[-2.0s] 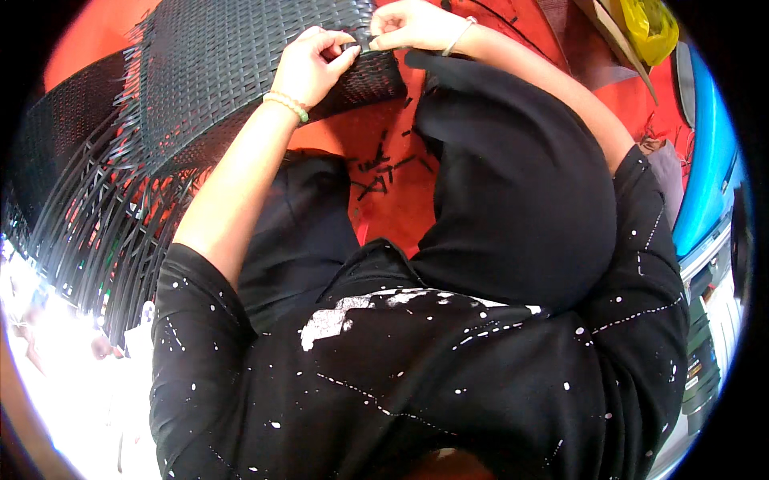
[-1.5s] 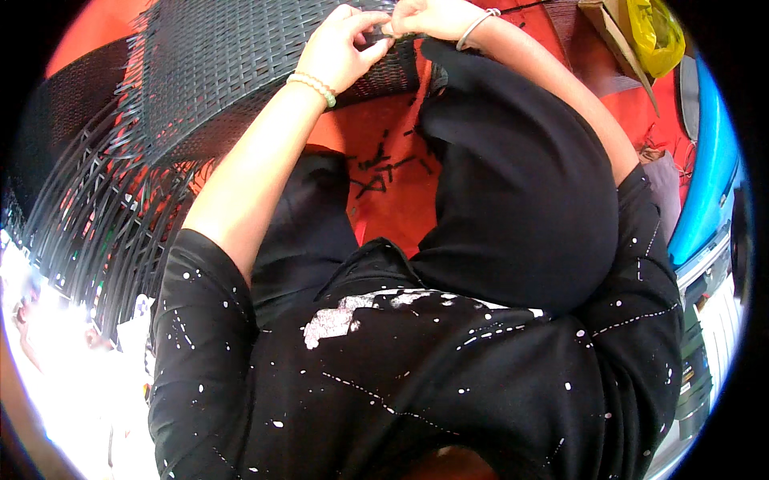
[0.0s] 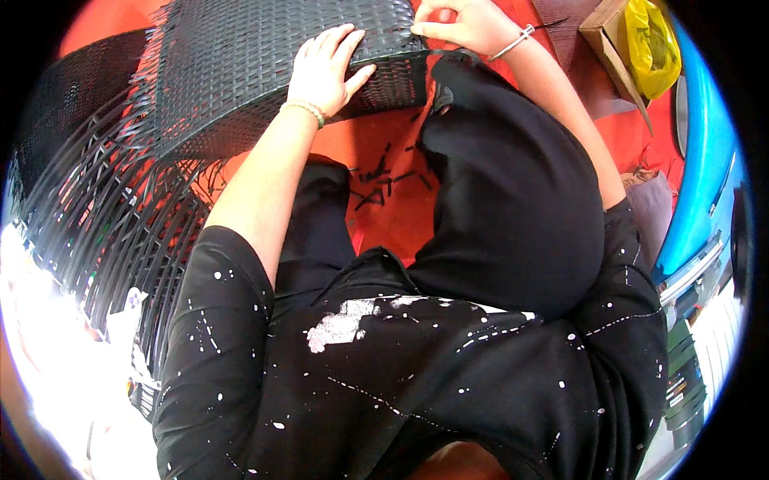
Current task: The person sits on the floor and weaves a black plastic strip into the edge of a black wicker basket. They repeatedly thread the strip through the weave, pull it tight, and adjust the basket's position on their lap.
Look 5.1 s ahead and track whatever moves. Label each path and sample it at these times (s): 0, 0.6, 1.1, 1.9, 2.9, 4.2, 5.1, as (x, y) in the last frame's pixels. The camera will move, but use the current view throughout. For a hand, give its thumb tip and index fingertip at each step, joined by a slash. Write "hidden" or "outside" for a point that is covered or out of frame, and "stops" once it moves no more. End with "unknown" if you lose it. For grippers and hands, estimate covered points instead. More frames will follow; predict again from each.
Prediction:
black wicker basket: (274, 70) (271, 45) (270, 25) (235, 48) (244, 35) (265, 61) (280, 69)
long black plastic strip: (416, 29) (408, 38) (466, 31) (483, 51) (542, 55) (448, 59) (415, 77)
right hand: (419, 30)/(427, 25) (401, 39)/(419, 34) (461, 17)/(474, 24) (388, 87)/(409, 88) (471, 34)/(451, 53) (434, 78)/(425, 71) (421, 79)/(415, 75)

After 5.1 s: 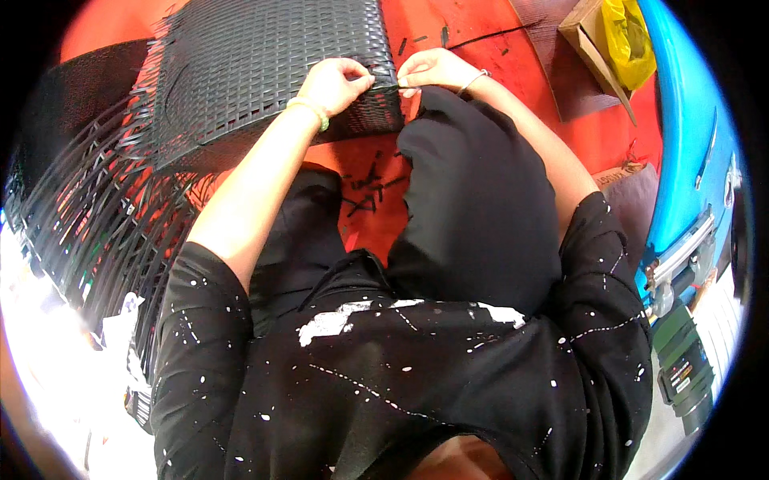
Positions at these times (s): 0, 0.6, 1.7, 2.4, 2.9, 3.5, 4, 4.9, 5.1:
black wicker basket: (270, 78) (271, 78) (270, 86) (273, 76) (279, 63) (278, 65) (285, 65) (282, 61) (279, 63)
long black plastic strip: (396, 82) (394, 86) (392, 78) (397, 77) (397, 86) (344, 101) (350, 89) (360, 90) (361, 88)
left hand: (373, 81)/(365, 79) (371, 81)/(370, 80) (387, 81)/(383, 78) (388, 78)/(385, 66) (393, 79)/(401, 56) (384, 37)/(385, 28) (393, 66)/(387, 55) (398, 41)/(406, 33) (389, 32)/(395, 24)
right hand: (402, 83)/(396, 80) (402, 83)/(396, 86) (400, 81)/(400, 72) (401, 90)/(396, 78) (395, 94)/(401, 94) (400, 94)/(399, 96) (398, 91)/(397, 95) (390, 83)/(395, 68) (386, 72)/(392, 64)

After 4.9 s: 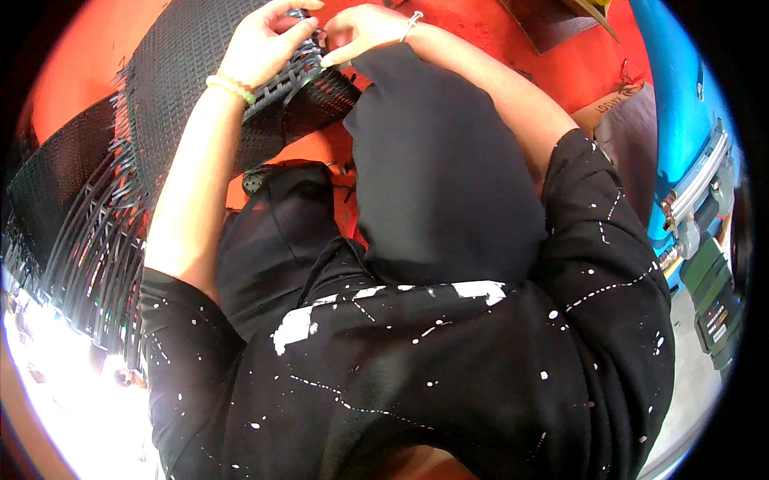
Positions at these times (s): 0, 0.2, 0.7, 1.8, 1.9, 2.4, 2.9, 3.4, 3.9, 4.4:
black wicker basket: (214, 84) (211, 87) (217, 94) (214, 97) (214, 97) (214, 97) (220, 104) (220, 108) (221, 107) (225, 115)
long black plastic strip: (300, 82) (301, 80) (330, 51) (309, 75) (317, 73) (292, 89) (189, 107) (210, 120) (234, 145) (274, 146)
left hand: (314, 23)/(320, 13) (304, 18)/(309, 8) (329, 60)/(323, 49) (308, 7)/outside (321, 43)/(318, 30) (276, 21)/(294, 17) (68, 183)/(68, 179) (121, 184)/(117, 193) (156, 171)/(152, 173) (195, 169)/(189, 171)
right hand: (331, 64)/(335, 47) (322, 55)/(328, 45) (325, 32)/(341, 35) (321, 41)/(325, 40) (328, 28)/(329, 31) (322, 25)/(314, 28) (347, 68)/(340, 64) (340, 71)/(341, 72) (336, 78)/(348, 62) (327, 80)/(344, 54)

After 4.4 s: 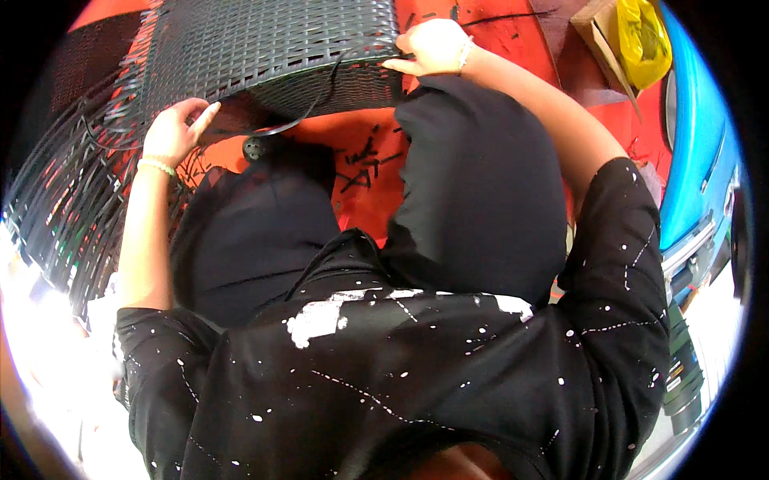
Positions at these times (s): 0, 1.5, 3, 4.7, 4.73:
black wicker basket: (274, 60) (273, 26) (268, 36) (253, 60) (254, 61)
long black plastic strip: (306, 113) outside (415, 22) (390, 19) (390, 19)
left hand: (216, 106)/(205, 108) (306, 17)/(303, 21) (384, 27)/(383, 18) (357, 28)/(352, 23) (358, 29)/(353, 23)
right hand: (389, 67)/(412, 50) outside (413, 20)/(427, 23) (385, 5)/(404, 21) (388, 8)/(407, 22)

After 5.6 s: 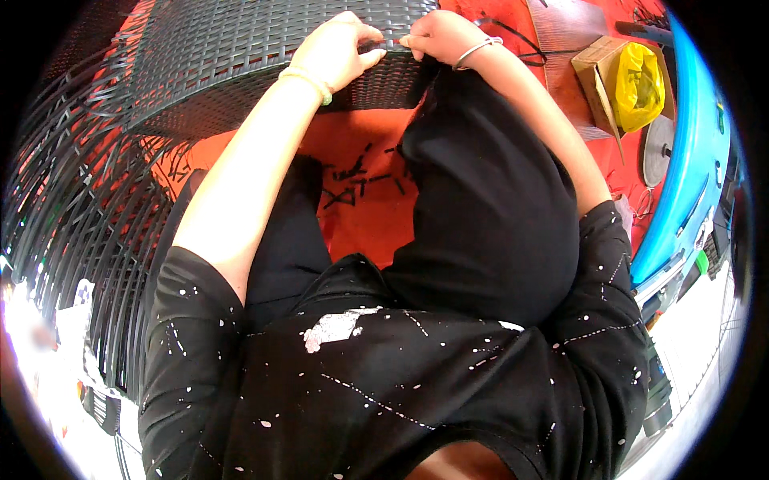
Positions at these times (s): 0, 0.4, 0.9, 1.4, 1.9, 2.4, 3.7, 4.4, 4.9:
black wicker basket: (270, 58) (267, 58) (269, 65) (271, 63) (257, 65) (261, 67) (264, 59) (262, 69) (266, 75)
long black plastic strip: (493, 23) (522, 27) (515, 44) (520, 30) (518, 23) (507, 28) (509, 26) (289, 28) (322, 51)
left hand: (379, 52)/(374, 35) (370, 52)/(365, 50) (365, 51)/(360, 45) (376, 55)/(364, 50) (339, 32)/(336, 34) (353, 58)/(337, 41) (341, 68)/(332, 43) (268, 16)/(267, 18) (301, 53)/(296, 49)
right hand: (401, 42)/(419, 52) (394, 32)/(408, 34) (410, 32)/(419, 30) (398, 39)/(408, 35) (369, 33)/(375, 35) (382, 39)/(394, 45) (358, 46)/(370, 48) (319, 25)/(314, 35) (340, 40)/(347, 48)

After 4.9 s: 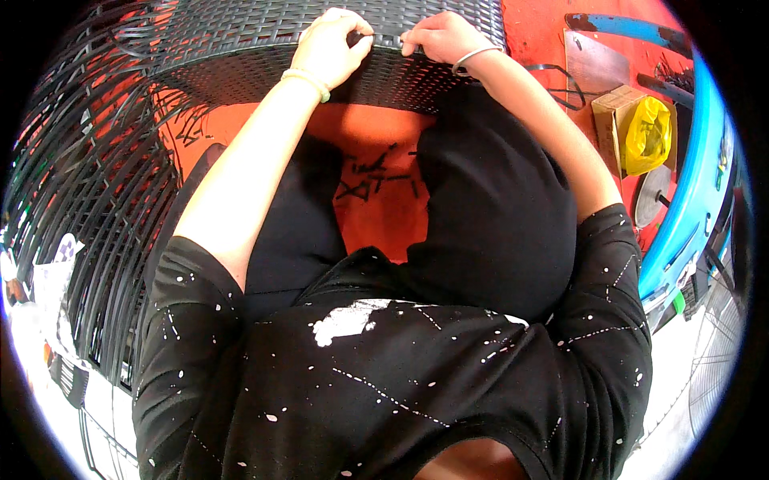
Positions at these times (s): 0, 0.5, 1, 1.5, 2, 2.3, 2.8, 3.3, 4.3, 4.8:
black wicker basket: (324, 50) (334, 42) (333, 40) (337, 40) (333, 45) (332, 44) (328, 45) (336, 42) (321, 47) (330, 48)
long black plastic strip: (387, 43) (387, 42) (381, 40) (383, 42) (376, 43) (373, 42) (372, 41) (358, 25) (347, 37) (338, 39)
left hand: (368, 39)/(362, 34) (367, 41)/(363, 33) (368, 43)/(363, 33) (367, 44)/(365, 33) (367, 46)/(366, 32) (365, 47)/(361, 32) (364, 50)/(365, 33) (320, 15)/(319, 17) (331, 43)/(326, 31) (324, 44)/(322, 30)
right hand: (407, 38)/(409, 47) (402, 46)/(404, 47) (398, 34)/(399, 44) (396, 45)/(403, 53) (388, 43)/(394, 39) (384, 41)/(389, 39) (380, 42)/(394, 41) (385, 8)/(393, 3) (358, 30)/(368, 39) (348, 37)/(357, 45)

